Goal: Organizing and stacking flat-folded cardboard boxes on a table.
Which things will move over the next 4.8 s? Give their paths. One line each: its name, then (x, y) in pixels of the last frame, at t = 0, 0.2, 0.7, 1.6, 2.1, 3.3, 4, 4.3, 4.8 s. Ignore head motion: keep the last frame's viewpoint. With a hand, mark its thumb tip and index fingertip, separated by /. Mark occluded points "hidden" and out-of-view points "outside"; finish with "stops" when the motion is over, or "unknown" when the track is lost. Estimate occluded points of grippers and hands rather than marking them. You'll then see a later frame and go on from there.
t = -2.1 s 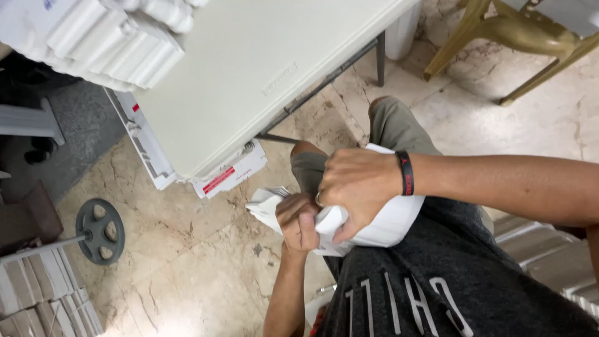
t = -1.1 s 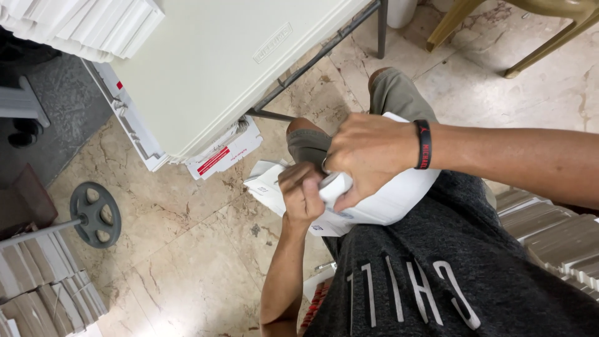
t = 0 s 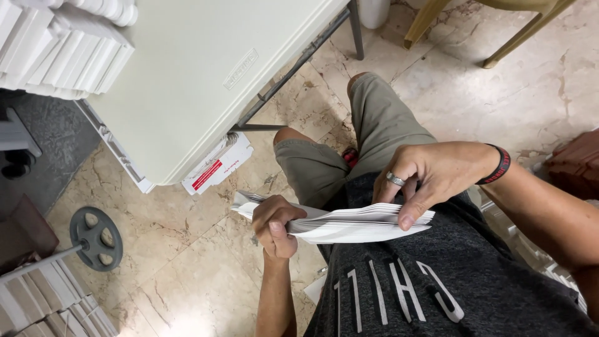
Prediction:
bundle of flat white burger boxes: (328, 223) (329, 221) (324, 223) (321, 224) (319, 221) (315, 222) (314, 221) (314, 218) (315, 207)
left hand: (273, 221)/(304, 215) (273, 219)/(304, 215) (276, 219)/(305, 215) (277, 220)/(302, 220) (278, 216)/(296, 223) (278, 218)/(295, 224) (278, 214)/(296, 218) (278, 213)/(295, 219) (273, 184)/(293, 192)
right hand: (407, 231)/(381, 222) (390, 216)/(342, 176) (398, 234)/(362, 206) (395, 235)/(359, 205) (390, 243)/(357, 209) (390, 236)/(355, 202) (378, 238)/(347, 195) (380, 225)/(349, 192) (367, 175)/(336, 169)

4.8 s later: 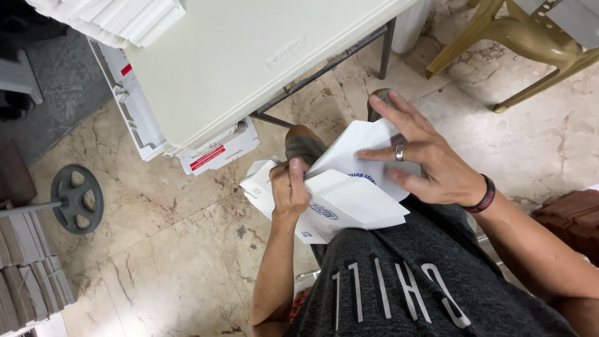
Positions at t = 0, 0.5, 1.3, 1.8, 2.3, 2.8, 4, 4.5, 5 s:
right hand: (390, 169)/(362, 158) (380, 192)/(364, 154) (378, 165)/(358, 156) (373, 200)/(358, 162) (375, 196)/(358, 161) (370, 201)/(353, 171) (370, 195)/(347, 174) (373, 212)/(350, 175) (372, 209)/(349, 176)

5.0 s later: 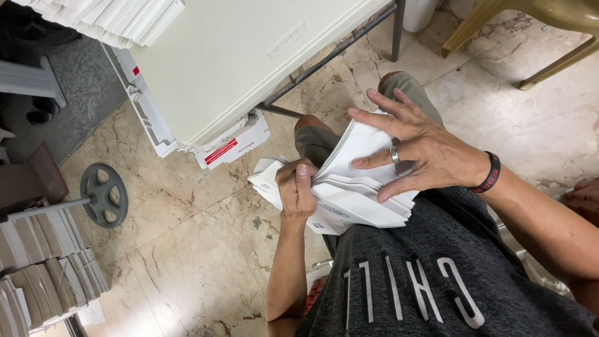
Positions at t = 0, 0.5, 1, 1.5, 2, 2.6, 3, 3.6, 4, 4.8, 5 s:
right hand: (381, 200)/(356, 167) (372, 199)/(357, 175) (377, 205)/(356, 176) (364, 180)/(344, 176) (370, 209)/(350, 178) (364, 186)/(350, 170) (367, 192)/(351, 180) (370, 210)/(349, 180) (360, 189)/(350, 179) (361, 211)/(342, 180) (361, 208)/(342, 181)

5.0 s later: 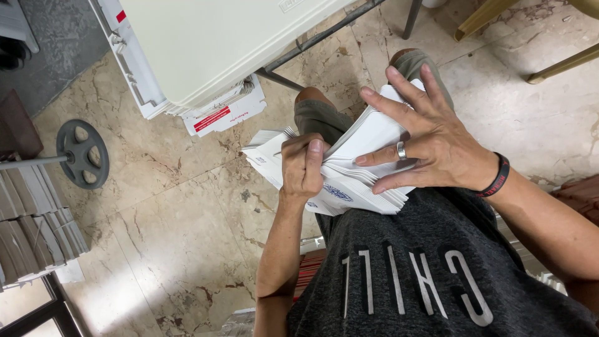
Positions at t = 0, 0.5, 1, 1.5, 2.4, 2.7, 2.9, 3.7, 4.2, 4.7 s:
right hand: (371, 191)/(355, 160) (367, 175)/(372, 162) (365, 196)/(353, 164) (365, 182)/(355, 168) (362, 192)/(348, 164) (363, 191)/(349, 165) (363, 180)/(347, 164) (368, 174)/(345, 162) (364, 208)/(348, 164) (363, 193)/(349, 169)

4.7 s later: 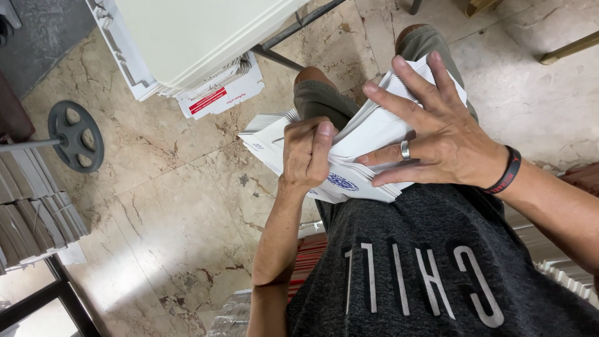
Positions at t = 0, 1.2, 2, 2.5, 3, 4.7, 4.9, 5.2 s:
bundle of flat white burger boxes: (344, 154) (344, 153) (346, 152) (358, 133) (352, 131) hidden (388, 126) (392, 130)
left hand: (326, 126)/(332, 146) (326, 128)/(331, 148) (329, 123)/(335, 142) (415, 61)/(413, 63) (428, 148)/(440, 103) (223, 128)/(238, 134) (303, 128)/(296, 120) (313, 125)/(314, 121)
right hand: (370, 182)/(356, 157) (370, 185)/(356, 161) (366, 174)/(357, 158) (430, 116)/(435, 82) (465, 111)/(450, 93) unknown

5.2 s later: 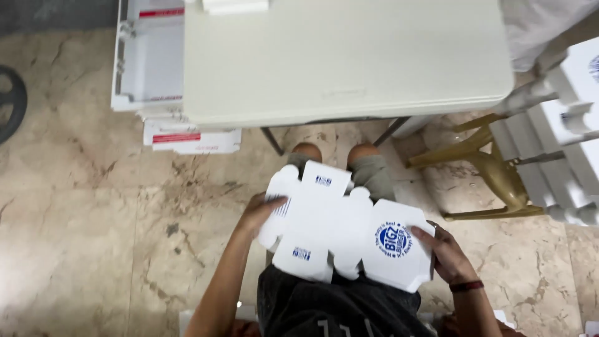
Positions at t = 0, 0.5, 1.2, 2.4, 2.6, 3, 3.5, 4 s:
bundle of flat white burger boxes: (342, 227) (312, 63) (325, 13) (386, 74) stops
left hand: (288, 200)/(287, 196) (205, 87)/(169, 52) (215, 11)/outside outside outside outside outside outside
right hand: (414, 230)/(411, 223) (475, 85)/(484, 57) (474, 36)/outside outside outside outside outside outside

